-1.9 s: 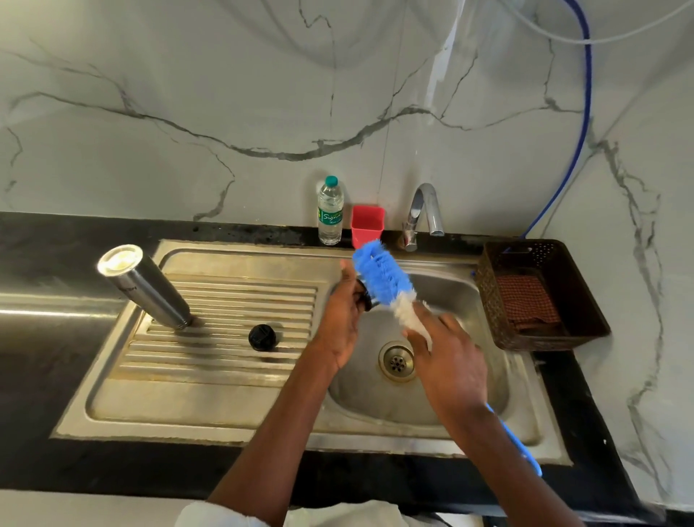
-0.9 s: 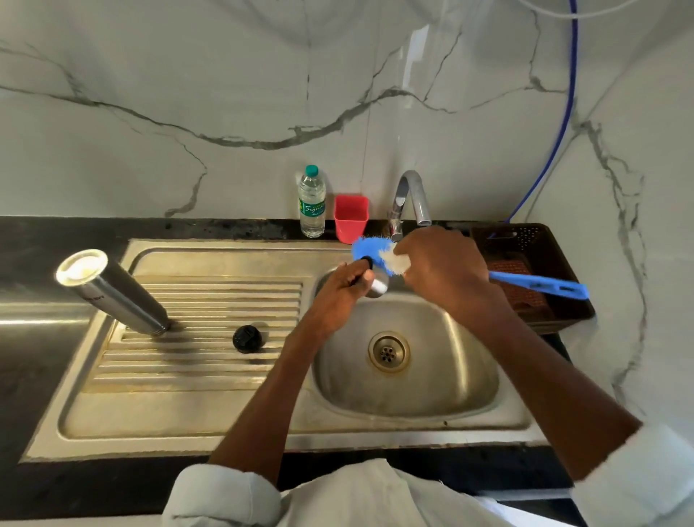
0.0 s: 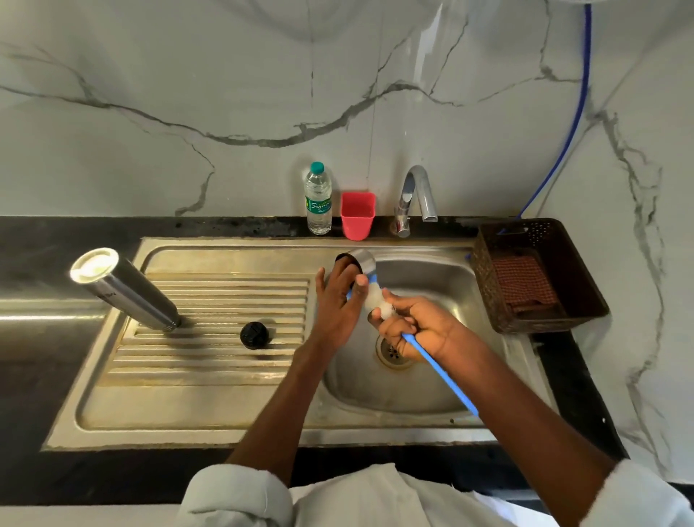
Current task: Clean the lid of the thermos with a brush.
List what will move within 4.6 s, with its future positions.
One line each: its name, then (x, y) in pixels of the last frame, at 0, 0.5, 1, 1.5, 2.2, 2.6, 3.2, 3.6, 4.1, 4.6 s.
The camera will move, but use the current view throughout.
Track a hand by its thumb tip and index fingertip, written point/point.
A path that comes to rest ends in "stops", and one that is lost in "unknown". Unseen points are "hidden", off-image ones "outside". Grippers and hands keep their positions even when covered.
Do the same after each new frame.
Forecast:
blue and white bottle brush: (376, 301) (392, 304) (400, 271) (399, 270) (402, 277) (381, 303) (370, 321) (384, 303) (418, 285) (398, 295)
steel thermos cup lid: (359, 263) (349, 284) (372, 280) (365, 283) (359, 251) (363, 264) (335, 279) (363, 307) (372, 290) (358, 274)
left hand: (358, 273)/(360, 290) (322, 257)/(370, 267) (358, 254)/(377, 264) (352, 259)/(377, 272) (355, 248)/(358, 251) (361, 271)/(365, 281) (339, 283)/(349, 295) (336, 272)/(367, 269) (362, 278)/(368, 281) (353, 267)/(363, 271)
right hand: (379, 295)/(370, 302) (394, 325)/(397, 300) (412, 288)/(406, 258) (421, 282)/(403, 259) (414, 286)/(405, 268) (390, 304)/(380, 312) (376, 320)/(376, 329) (392, 324)/(390, 291) (433, 282)/(426, 276) (407, 326)/(406, 292)

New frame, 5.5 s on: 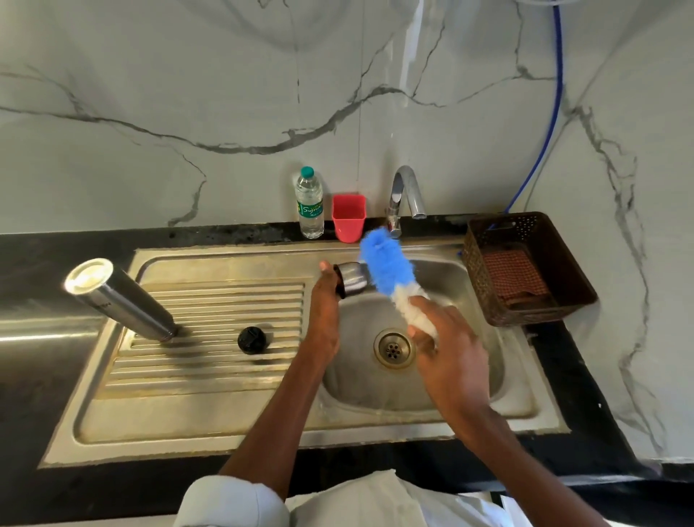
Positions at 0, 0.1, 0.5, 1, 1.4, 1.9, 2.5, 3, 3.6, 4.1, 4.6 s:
blue and white bottle brush: (409, 301) (395, 291) (392, 268) (403, 256) (367, 279) (356, 301) (369, 298) (380, 257) (356, 288) (365, 273) (375, 281)
steel thermos cup lid: (351, 278) (355, 282) (369, 283) (360, 272) (335, 243) (333, 257) (326, 282) (344, 271) (329, 249) (341, 278) (333, 263)
left hand: (329, 258)/(357, 269) (342, 254)/(374, 266) (357, 258)/(374, 279) (347, 262)/(361, 261) (326, 250)/(337, 243) (331, 264)/(342, 266) (306, 261)/(342, 259) (338, 267)/(342, 279) (326, 261)/(338, 258) (323, 252)/(351, 256) (312, 254)/(338, 256)
right hand: (416, 331)/(416, 296) (409, 326)/(398, 291) (404, 277)/(393, 258) (414, 251)/(401, 239) (377, 291)/(369, 296) (366, 309)/(360, 317) (377, 315)/(376, 288) (389, 254)/(383, 244) (368, 290)/(364, 307) (370, 289)/(372, 263) (380, 300)/(380, 271)

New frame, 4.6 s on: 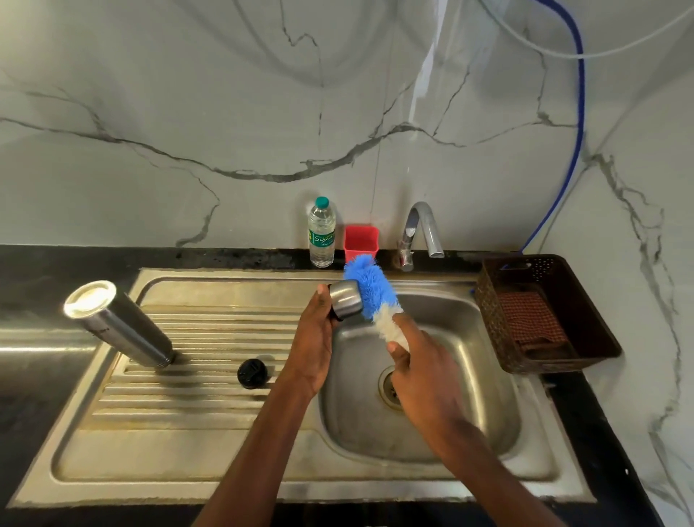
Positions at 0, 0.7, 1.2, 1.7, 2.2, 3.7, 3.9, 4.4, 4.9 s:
blue and white bottle brush: (389, 322) (387, 323) (389, 370) (366, 370) (299, 357) (332, 345) (361, 339) (415, 341) (425, 334)
steel thermos cup lid: (345, 299) (334, 288) (322, 318) (244, 364) (191, 356) (213, 357) stops
black thermos stopper: (253, 374) (253, 374) (253, 374) (253, 374) (253, 374) (259, 369) (284, 349) (348, 324) (358, 309)
left hand: (324, 289)/(350, 291) (318, 292)/(335, 284) (332, 323)/(331, 338) (244, 357)/(240, 355) (213, 349)/(192, 346) (273, 371)/(258, 365) (301, 349)/(295, 342) (349, 325)/(349, 314) (350, 302)/(357, 305)
right hand: (395, 343)/(395, 311) (409, 335)/(394, 318) (405, 364)/(399, 378) (380, 369)/(372, 364) (306, 358)/(310, 359) (322, 357)/(337, 346) (355, 351)/(364, 339) (412, 353)/(415, 347) (422, 348)/(422, 336)

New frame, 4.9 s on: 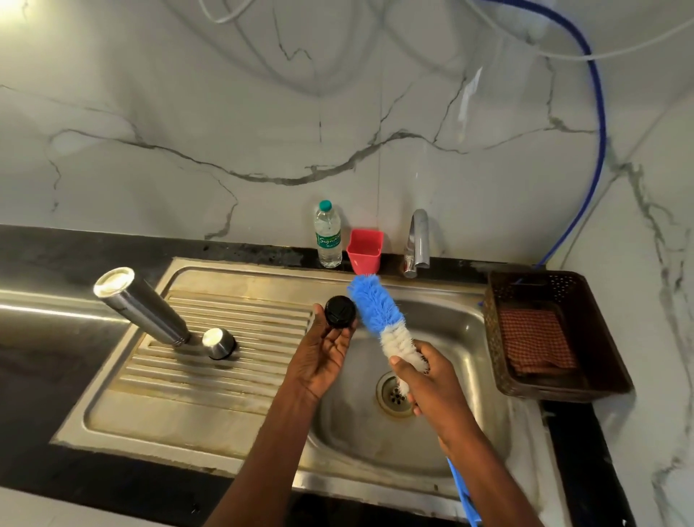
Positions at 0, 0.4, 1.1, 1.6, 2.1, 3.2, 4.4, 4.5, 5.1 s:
blue and white bottle brush: (398, 343) (394, 329) (377, 317) (370, 321) (383, 301) (372, 317) (369, 339) (369, 347) (375, 359)
black thermos stopper: (339, 312) (328, 312) (355, 311) (340, 297) (366, 304) (355, 316) (349, 301) (347, 300) (351, 318)
left hand: (327, 304)/(345, 308) (309, 289)/(334, 305) (351, 312)/(349, 299) (347, 307)/(341, 287) (360, 316)/(356, 289) (348, 327)/(351, 302) (344, 320)/(339, 297) (341, 320)/(335, 299) (339, 314)/(344, 322)
right hand: (392, 357)/(395, 345) (389, 346)/(395, 331) (375, 334)/(385, 303) (377, 334)/(375, 296) (389, 314)/(388, 290) (381, 320)/(379, 295) (377, 346)/(367, 343) (378, 353)/(369, 348) (385, 377)/(379, 359)

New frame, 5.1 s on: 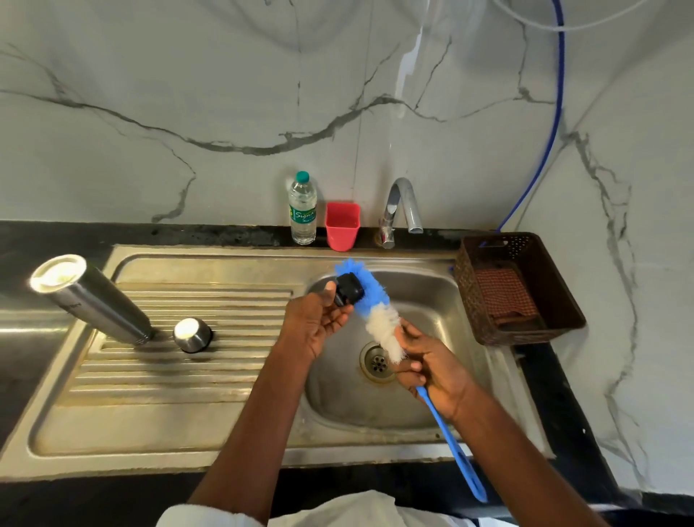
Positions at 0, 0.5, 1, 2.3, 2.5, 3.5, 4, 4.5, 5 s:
blue and white bottle brush: (384, 325) (388, 330) (371, 339) (391, 302) (389, 297) (376, 286) (381, 313) stops
black thermos stopper: (348, 289) (353, 290) (333, 291) (349, 294) (345, 291) (339, 278) (363, 288) (346, 294) (340, 296)
left hand: (336, 286)/(340, 294) (343, 297)/(340, 289) (314, 314)/(329, 286) (345, 307)/(349, 285) (340, 302)/(342, 279) (328, 290)/(343, 290) (352, 305)/(346, 288) (339, 304)/(335, 288) (333, 303)/(337, 300)
right hand: (396, 340)/(387, 324) (398, 339)/(397, 332) (382, 343)/(370, 343) (406, 335)/(395, 294) (406, 311)/(389, 276) (387, 298)/(381, 273) (390, 318)/(385, 300) (394, 340)/(377, 301) (403, 359)/(380, 316)

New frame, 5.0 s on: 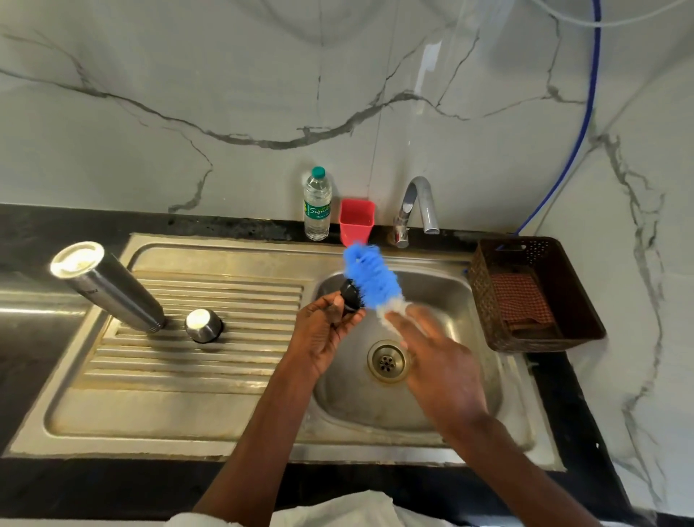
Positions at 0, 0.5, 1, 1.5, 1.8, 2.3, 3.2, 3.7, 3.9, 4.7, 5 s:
blue and white bottle brush: (390, 310) (401, 309) (394, 331) (399, 330) (400, 315) (405, 313) (387, 312) (380, 333) (375, 325) (405, 321) (404, 307)
black thermos stopper: (351, 294) (362, 303) (345, 283) (337, 296) (344, 303) (364, 290) (348, 299) (342, 288) (351, 291) (360, 320) (351, 296)
left hand: (344, 301)/(348, 299) (350, 305)/(352, 301) (335, 293)/(335, 284) (328, 312)/(325, 288) (328, 312)/(334, 293) (357, 304)/(350, 294) (346, 310)/(350, 302) (333, 307)/(329, 295) (344, 310)/(338, 292) (337, 321)/(355, 307) (339, 311)/(335, 293)
right hand: (413, 361)/(391, 317) (431, 357)/(402, 311) (398, 340)/(391, 313) (404, 350)/(397, 318) (412, 328)/(395, 304) (416, 324)/(409, 306) (405, 343)/(388, 307) (386, 346)/(383, 326) (381, 332)/(385, 320) (419, 323)/(395, 305) (417, 312)/(403, 294)

